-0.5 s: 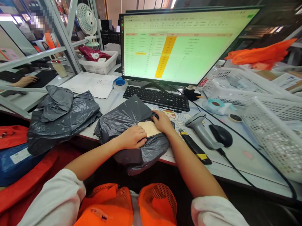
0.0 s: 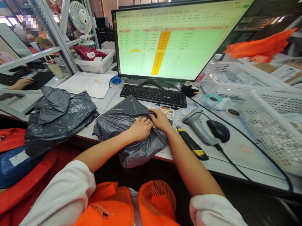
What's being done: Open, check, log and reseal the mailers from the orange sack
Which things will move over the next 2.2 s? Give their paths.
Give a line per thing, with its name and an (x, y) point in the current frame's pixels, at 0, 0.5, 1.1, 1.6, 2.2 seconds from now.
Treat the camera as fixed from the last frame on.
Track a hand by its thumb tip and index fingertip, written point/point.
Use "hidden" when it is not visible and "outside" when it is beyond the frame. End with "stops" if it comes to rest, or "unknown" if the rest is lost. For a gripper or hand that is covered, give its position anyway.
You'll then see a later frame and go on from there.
gray plastic mailer: (131, 131) (131, 132) (129, 135) (130, 145) (114, 138)
cream bag with black lettering: (144, 123) (144, 123) (139, 128) (130, 132) (127, 149)
left hand: (150, 130)/(150, 127) (153, 135)/(148, 136) (144, 144)/(145, 134) (151, 145)/(148, 141) (122, 196)/(113, 192)
right hand: (150, 115)/(148, 110) (149, 114)/(148, 111) (147, 118)/(146, 108) (134, 122)/(130, 118) (135, 100)/(137, 97)

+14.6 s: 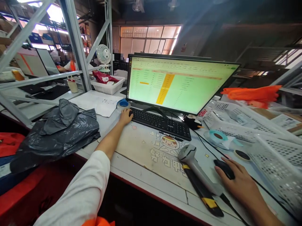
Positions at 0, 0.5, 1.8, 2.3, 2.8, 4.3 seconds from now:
black computer mouse: (225, 169) (221, 168) (221, 170) (227, 169) (230, 170) (231, 170)
right hand: (217, 166)/(219, 157) (217, 167)/(216, 161) (217, 169)/(214, 163) (221, 169)/(220, 163) (223, 170)/(222, 164) (224, 170)/(223, 164)

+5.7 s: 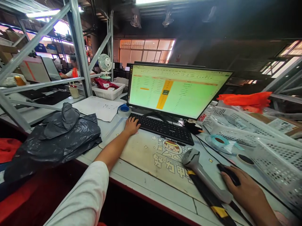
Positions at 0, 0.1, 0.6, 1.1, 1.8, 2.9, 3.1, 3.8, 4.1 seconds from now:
right hand: (223, 172)/(222, 167) (223, 172)/(222, 166) (222, 173)/(222, 165) (229, 174)/(232, 167) (230, 174)/(230, 167) (230, 174)/(231, 167) (230, 174)/(231, 168) (228, 173)/(228, 166) (228, 173)/(227, 167)

